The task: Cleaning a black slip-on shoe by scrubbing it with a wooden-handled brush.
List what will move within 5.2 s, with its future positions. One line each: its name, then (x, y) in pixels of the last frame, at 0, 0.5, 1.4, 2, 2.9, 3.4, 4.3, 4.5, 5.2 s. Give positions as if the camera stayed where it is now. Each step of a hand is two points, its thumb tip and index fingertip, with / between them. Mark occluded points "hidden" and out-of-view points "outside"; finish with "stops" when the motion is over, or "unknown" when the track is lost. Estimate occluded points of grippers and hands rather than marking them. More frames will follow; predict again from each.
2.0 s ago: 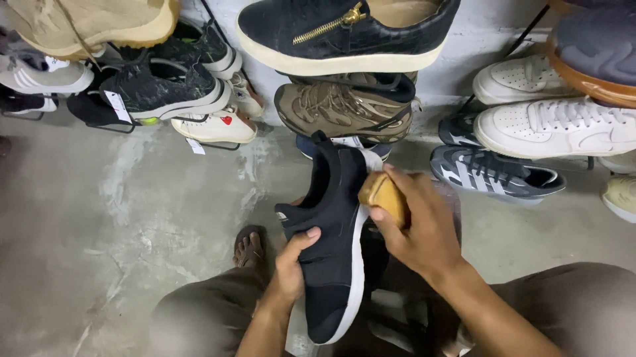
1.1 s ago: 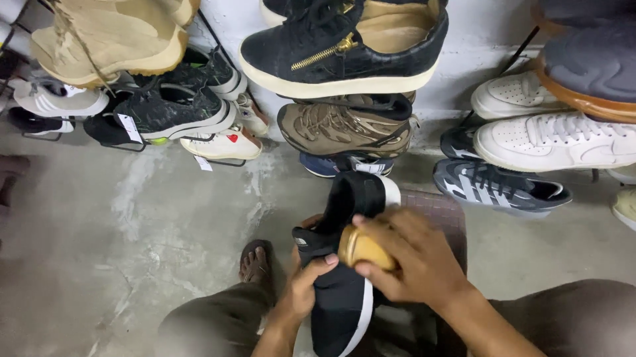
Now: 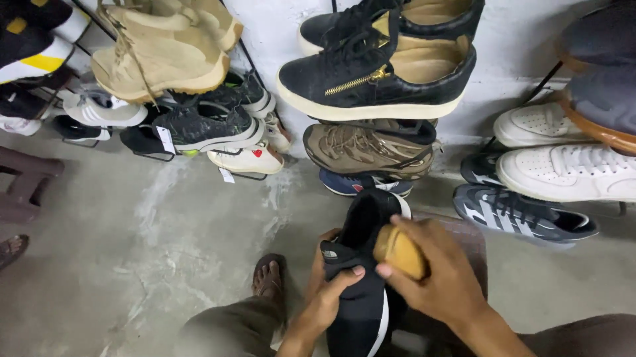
black slip-on shoe with white sole: (360, 280) (358, 276) (356, 271) (355, 265) (352, 264) (367, 269) (344, 276) (313, 261) (312, 253)
wooden shoe brush: (400, 252) (387, 254) (419, 226) (388, 271) (407, 244) (417, 242) (388, 276) (387, 273) (392, 252)
left hand: (360, 269)/(350, 232) (359, 266)/(345, 231) (354, 267)/(345, 233) (330, 271)/(336, 259) (326, 278)/(327, 270) (312, 258)/(342, 246) (357, 295)/(356, 250) (310, 270)/(302, 245) (321, 259)/(284, 233)
right hand: (380, 271)/(392, 219) (374, 274)/(380, 225) (405, 236)/(424, 199) (376, 291)/(380, 242) (389, 262)/(406, 220) (405, 253)/(413, 214) (377, 302)/(380, 244) (378, 291)/(378, 242) (386, 264)/(390, 228)

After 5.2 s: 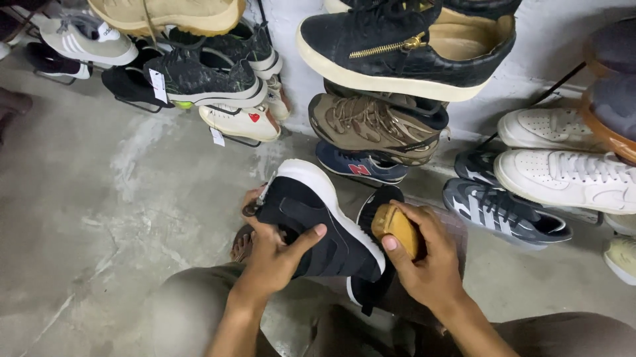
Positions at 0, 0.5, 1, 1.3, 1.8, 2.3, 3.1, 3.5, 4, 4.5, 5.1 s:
black slip-on shoe with white sole: (313, 220) (349, 258) (324, 237) (324, 229) (318, 217) (346, 223) (353, 231) (345, 221) (327, 214) (315, 215) (310, 212)
wooden shoe brush: (395, 228) (388, 250) (401, 232) (388, 241) (382, 228) (386, 226) (390, 224) (393, 222) (388, 210) (363, 228) (370, 216)
left hand: (321, 227)/(285, 197) (352, 270)/(320, 197) (339, 260)/(298, 203) (345, 258)/(302, 204) (334, 241)/(298, 191) (338, 245)/(337, 192) (348, 253)/(349, 208) (349, 244)/(329, 198) (336, 240)/(303, 195) (328, 231)/(302, 201) (328, 228)/(299, 193)
right hand: (387, 239)/(395, 204) (375, 272)/(390, 220) (386, 246)/(406, 203) (373, 263)/(393, 210) (371, 243)/(385, 199) (370, 238)/(390, 197) (375, 239)/(393, 198) (387, 239)/(402, 205) (384, 229)/(401, 190) (360, 251)/(373, 206) (370, 233)/(379, 194)

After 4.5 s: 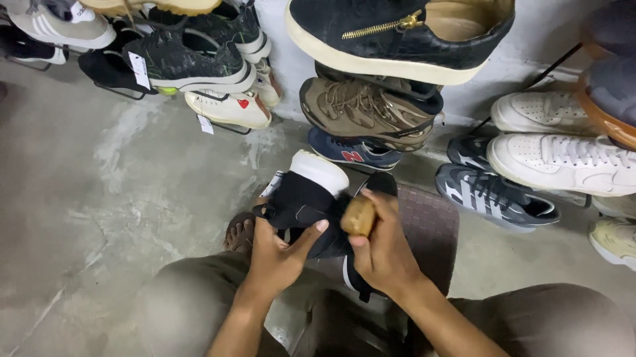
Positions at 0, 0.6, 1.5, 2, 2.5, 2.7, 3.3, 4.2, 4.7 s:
black slip-on shoe with white sole: (308, 204) (303, 201) (315, 204) (312, 202) (315, 197) (313, 194) (319, 197) (326, 201) (325, 203)
wooden shoe brush: (358, 216) (364, 204) (361, 212) (367, 211) (334, 241) (353, 207) (340, 234) (370, 194) (378, 204)
left hand: (323, 220)/(295, 190) (322, 217)/(292, 181) (333, 224)/(313, 196) (329, 227)/(291, 181) (331, 232)/(290, 171) (316, 220)/(283, 169) (334, 233)/(302, 179) (328, 223)/(302, 174) (330, 224)/(300, 174)
right hand: (355, 240)/(368, 194) (365, 221)/(373, 181) (359, 233)/(371, 189) (356, 234)/(383, 182) (318, 272)/(340, 206) (340, 226)/(362, 178) (325, 260)/(337, 201) (357, 207)/(383, 169) (371, 219)/(389, 173)

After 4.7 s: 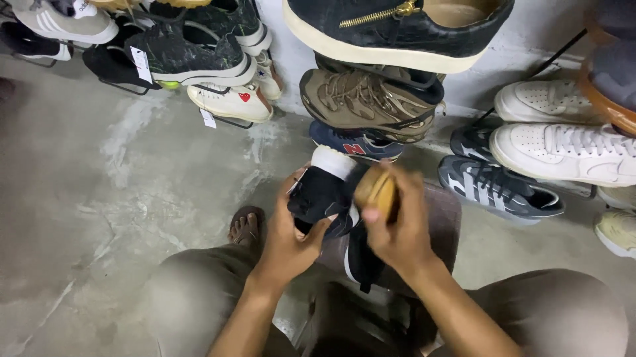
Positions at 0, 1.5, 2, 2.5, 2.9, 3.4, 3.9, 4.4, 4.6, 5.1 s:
black slip-on shoe with white sole: (323, 193) (305, 195) (329, 196) (332, 195) (332, 198) (333, 203) (338, 198) (330, 188) (327, 188) (321, 191)
wooden shoe brush: (375, 193) (364, 206) (381, 188) (392, 178) (382, 184) (374, 191) (391, 173) (379, 181) (359, 200) (373, 181)
left hand: (328, 214)/(298, 165) (319, 211)/(294, 177) (319, 219)/(308, 173) (307, 215)/(322, 182) (314, 218)/(330, 187) (333, 223)/(353, 195) (323, 224)/(331, 182) (317, 218)/(312, 168) (320, 212)/(304, 165) (326, 207)/(300, 171)
right hand: (368, 209)/(386, 162) (353, 234)/(379, 175) (368, 202)/(396, 158) (377, 185)/(403, 150) (367, 191)/(386, 157) (358, 200)/(370, 163) (381, 176)/(397, 149) (371, 188)/(385, 151) (348, 214)/(361, 171) (357, 194)/(384, 156)

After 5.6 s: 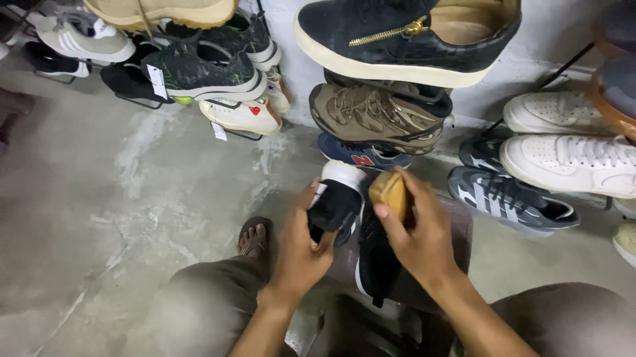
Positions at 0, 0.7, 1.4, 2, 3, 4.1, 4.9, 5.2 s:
black slip-on shoe with white sole: (336, 204) (348, 205) (353, 206) (348, 203) (331, 202) (322, 210) (302, 200) (302, 201)
wooden shoe brush: (388, 194) (389, 196) (402, 191) (369, 233) (377, 195) (369, 198) (343, 188) (336, 192)
left hand: (335, 222)/(314, 184) (346, 230)/(329, 188) (335, 234)/(341, 195) (345, 229)/(331, 191) (333, 222)/(307, 186) (324, 231)/(299, 194) (304, 219)/(280, 188) (305, 219)/(285, 186)
right hand: (379, 209)/(399, 169) (380, 210)/(398, 168) (393, 199)/(409, 164) (358, 255)/(371, 205) (371, 209)/(387, 172) (362, 208)/(378, 173) (341, 195)/(354, 168) (331, 204)/(342, 170)

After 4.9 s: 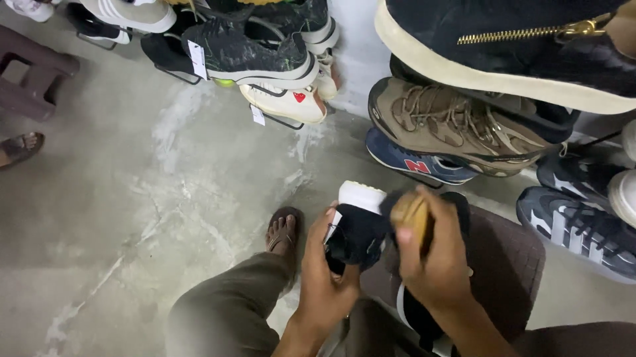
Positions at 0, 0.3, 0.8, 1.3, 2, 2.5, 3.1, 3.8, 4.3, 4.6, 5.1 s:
black slip-on shoe with white sole: (356, 228) (355, 229) (362, 227) (353, 231) (362, 235) (353, 242) (340, 238) (344, 230) (350, 232) (354, 231) (366, 236)
wooden shoe brush: (408, 220) (402, 228) (420, 219) (410, 227) (418, 212) (401, 232) (402, 227) (398, 240) (411, 216) (413, 214) (423, 231)
left hand: (356, 251)/(331, 212) (357, 251)/(337, 209) (361, 250)/(337, 206) (380, 255)/(327, 202) (376, 248)/(339, 203) (377, 252)/(356, 219) (357, 245)/(351, 241) (366, 256)/(322, 209) (370, 254)/(332, 209) (373, 255)/(339, 210) (380, 263)/(353, 215)
right hand: (407, 232)/(423, 194) (397, 244)/(411, 198) (439, 208)/(423, 193) (420, 222)/(415, 196) (402, 223)/(421, 180) (386, 253)/(407, 197) (392, 256)/(418, 196) (386, 262)/(403, 201) (397, 229)/(418, 184) (401, 228)/(421, 181) (416, 245)/(435, 197)

